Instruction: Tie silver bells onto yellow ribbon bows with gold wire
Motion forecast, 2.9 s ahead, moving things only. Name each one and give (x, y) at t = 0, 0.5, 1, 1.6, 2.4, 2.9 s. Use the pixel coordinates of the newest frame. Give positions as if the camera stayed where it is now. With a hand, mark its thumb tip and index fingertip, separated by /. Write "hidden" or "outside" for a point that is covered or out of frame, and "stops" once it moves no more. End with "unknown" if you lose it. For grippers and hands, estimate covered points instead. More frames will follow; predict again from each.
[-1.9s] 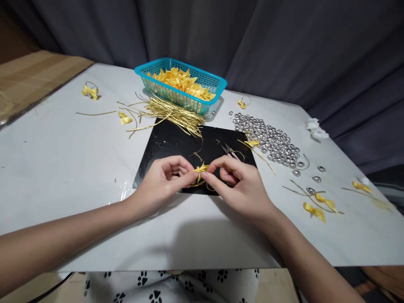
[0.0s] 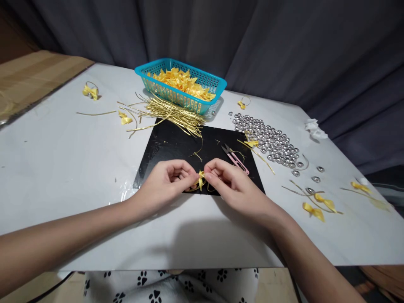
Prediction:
yellow ribbon bow with gold wire: (201, 178) (199, 176) (199, 174) (203, 169) (202, 167) (203, 165)
left hand: (202, 175)/(197, 182) (200, 173)/(196, 180) (204, 175)/(196, 180) (200, 168)/(199, 175) (197, 166)/(199, 168) (199, 164)/(198, 169)
right hand: (204, 173)/(205, 180) (205, 171)/(204, 178) (202, 174)/(200, 178) (224, 160)/(222, 177) (215, 171)/(211, 173) (210, 177)/(208, 180)

